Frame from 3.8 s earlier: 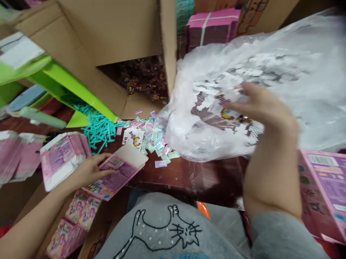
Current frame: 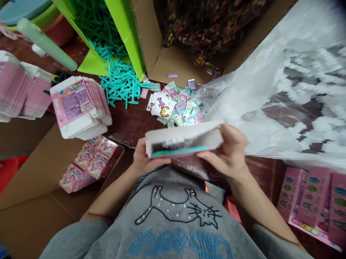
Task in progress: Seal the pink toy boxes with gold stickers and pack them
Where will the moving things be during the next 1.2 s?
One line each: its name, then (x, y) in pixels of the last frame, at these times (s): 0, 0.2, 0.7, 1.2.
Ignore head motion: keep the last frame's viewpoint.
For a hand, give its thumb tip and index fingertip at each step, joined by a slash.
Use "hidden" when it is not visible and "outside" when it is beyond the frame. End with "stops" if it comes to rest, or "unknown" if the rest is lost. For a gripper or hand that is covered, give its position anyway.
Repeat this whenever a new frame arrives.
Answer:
pink toy box: (183, 142) (179, 140) (185, 150) (181, 160)
teal plastic tool: (178, 151) (180, 147) (172, 162) hidden
left hand: (169, 163)/(156, 140) (168, 158)/(156, 141) (168, 171)/(157, 149) (168, 166)/(153, 137)
right hand: (194, 153)/(214, 125) (196, 152)/(219, 131) (190, 160)/(188, 152) unknown

